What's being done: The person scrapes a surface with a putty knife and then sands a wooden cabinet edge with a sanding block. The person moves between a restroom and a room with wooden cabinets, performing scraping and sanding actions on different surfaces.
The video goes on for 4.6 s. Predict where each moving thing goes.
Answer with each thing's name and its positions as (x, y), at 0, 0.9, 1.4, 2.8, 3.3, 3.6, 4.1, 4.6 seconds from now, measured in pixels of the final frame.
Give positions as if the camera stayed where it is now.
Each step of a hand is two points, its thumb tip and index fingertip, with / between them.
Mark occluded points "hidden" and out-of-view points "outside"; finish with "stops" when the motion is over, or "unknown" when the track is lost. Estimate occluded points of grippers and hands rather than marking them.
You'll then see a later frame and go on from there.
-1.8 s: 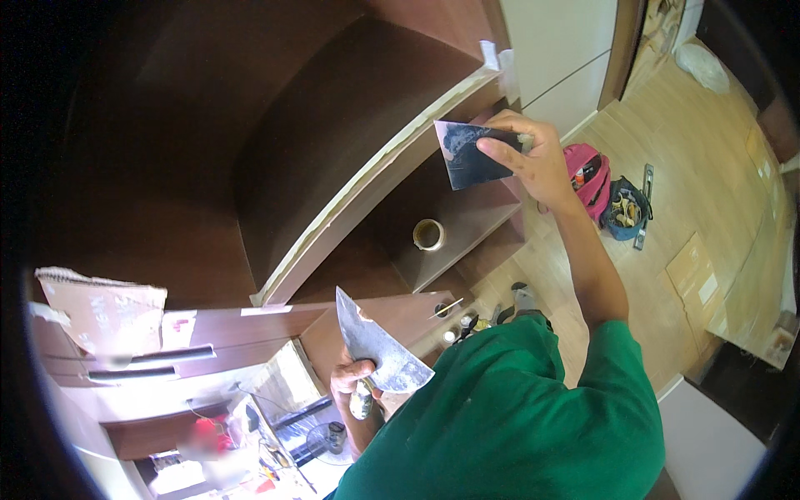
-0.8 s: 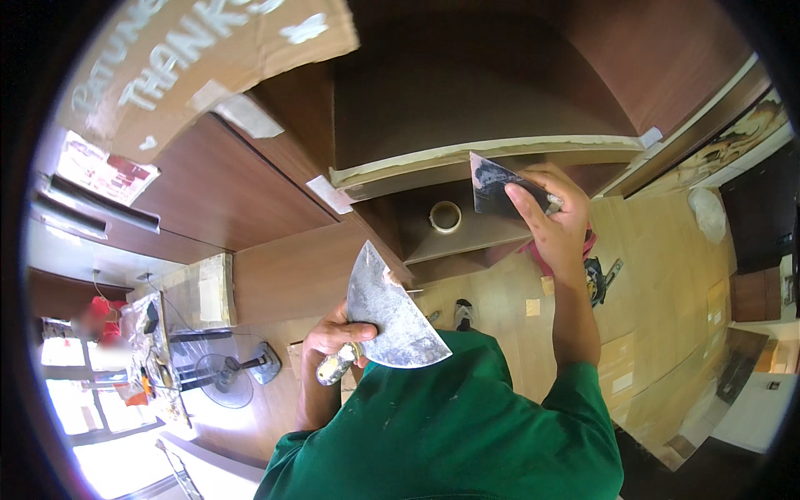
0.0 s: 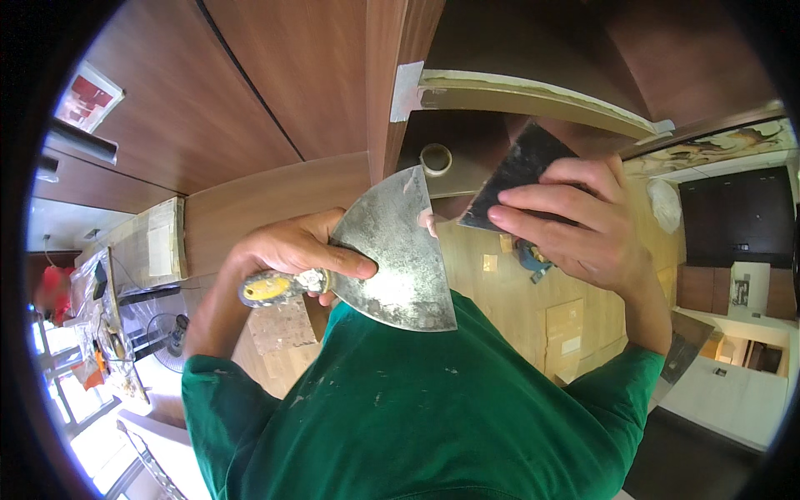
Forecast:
wide putty knife with yellow handle: (381, 256) (307, 237) (306, 241) (321, 241) (332, 236) (336, 234) stops
dark flat scraper blade: (525, 177) (473, 70) (468, 81) (529, 78) (558, 80) (566, 78) (582, 89) (579, 100)
left hand: (376, 273)/(381, 261) (300, 244)/(315, 234) (296, 244)/(309, 230) (313, 246)/(320, 231) (325, 241)/(331, 226) (328, 240)/(335, 226) (334, 237)/(339, 223) (336, 240)/(346, 223)
right hand: (525, 231)/(495, 211) (487, 118)/(449, 69) (464, 122)/(444, 82) (525, 125)/(512, 80) (546, 128)/(535, 81) (554, 126)/(546, 82) (567, 121)/(564, 85) (576, 136)/(565, 93)

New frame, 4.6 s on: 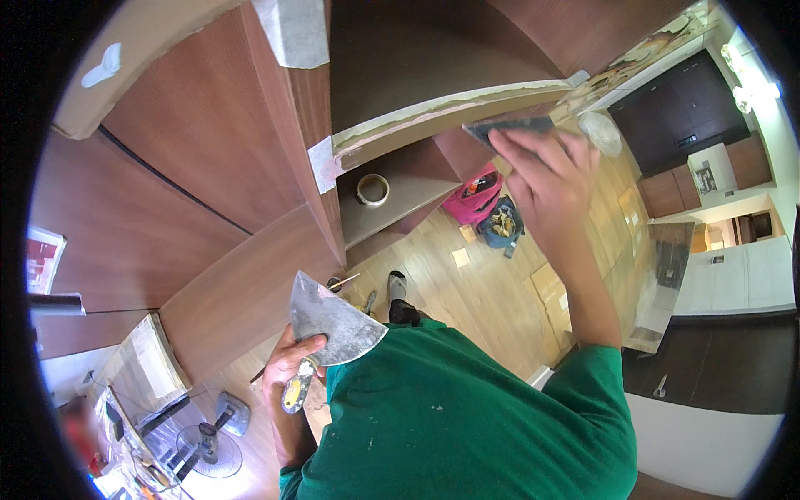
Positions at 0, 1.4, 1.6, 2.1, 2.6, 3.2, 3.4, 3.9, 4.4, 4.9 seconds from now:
wide putty knife with yellow handle: (325, 329) (391, 410) (381, 413) (365, 392) (384, 353) (494, 296) (494, 300) (342, 331) (285, 333) (279, 348)
dark flat scraper blade: (506, 130) (401, 243) (387, 243) (460, 160) (537, 106) (582, 241) (588, 227) (541, 105) (462, 104) (353, 147)
left hand: (323, 339)/(324, 316) (397, 426)/(374, 397) (384, 429)/(361, 400) (368, 406)/(350, 379) (387, 367)/(369, 342) (493, 329)/(495, 271) (491, 328)/(489, 264) (332, 353)/(338, 311) (282, 349)/(286, 314) (276, 362)/(280, 328)
right hand: (514, 167)/(491, 132) (446, 199)/(407, 244) (436, 204)/(396, 241) (500, 167)/(471, 179) (563, 127)/(544, 130) (595, 281)/(597, 294) (591, 281)/(579, 286) (564, 124)/(524, 91) (473, 114)/(452, 98) (374, 162)/(358, 144)

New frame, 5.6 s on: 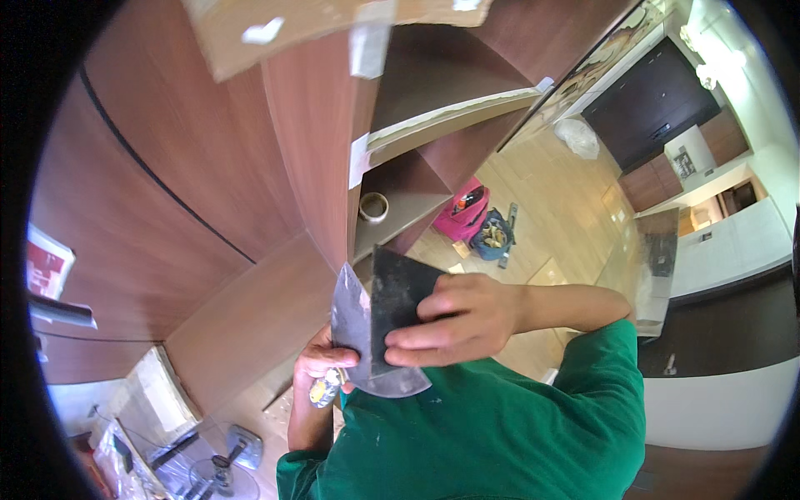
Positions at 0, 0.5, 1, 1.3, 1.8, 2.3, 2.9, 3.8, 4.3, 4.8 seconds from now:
wide putty knife with yellow handle: (355, 340) (452, 262) (526, 193) (539, 179) (532, 181) (536, 178) (544, 174) (542, 176) (534, 183) (512, 258)
dark flat scraper blade: (405, 300) (546, 140) (574, 115) (573, 112) (575, 101) (571, 99) (572, 101) (576, 99) (603, 116) (521, 194)
left hand: (349, 356)/(371, 311) (457, 278)/(440, 237) (542, 198)/(510, 183) (555, 182)/(522, 170) (546, 181)/(516, 176) (551, 180)/(522, 175) (557, 175)/(530, 171) (554, 180)/(530, 170) (545, 180)/(520, 178) (516, 259)/(501, 242)
right hand: (430, 342)/(393, 346) (551, 154)/(547, 140) (581, 111)/(578, 106) (581, 107)/(575, 103) (582, 103)/(575, 100) (578, 101)/(572, 99) (580, 98)/(573, 96) (582, 93)/(576, 92) (606, 125)/(606, 119) (533, 226)/(531, 205)

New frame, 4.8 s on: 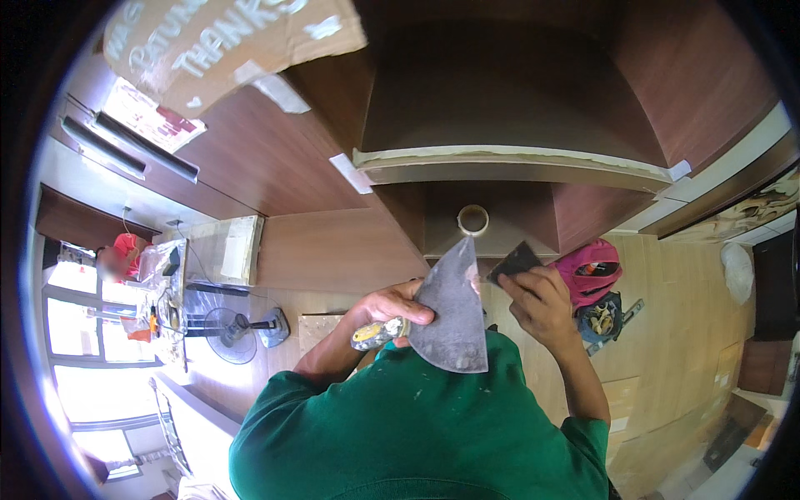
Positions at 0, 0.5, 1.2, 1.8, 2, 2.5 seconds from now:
wide putty knife with yellow handle: (445, 315) (418, 285) (432, 276) (390, 280) (371, 277) (358, 307)
dark flat scraper blade: (514, 264) (596, 223) (655, 195) (499, 282) (496, 280) (467, 315)
left hand: (430, 316)/(463, 296) (404, 295)/(425, 268) (423, 283)/(438, 264) (370, 303)/(389, 278) (352, 304)/(373, 278) (356, 348)/(350, 293)
right hand: (514, 306)/(503, 281) (589, 245)/(599, 216) (656, 207)/(669, 182) (520, 284)/(510, 272) (507, 292)/(506, 279) (483, 311)/(476, 299)

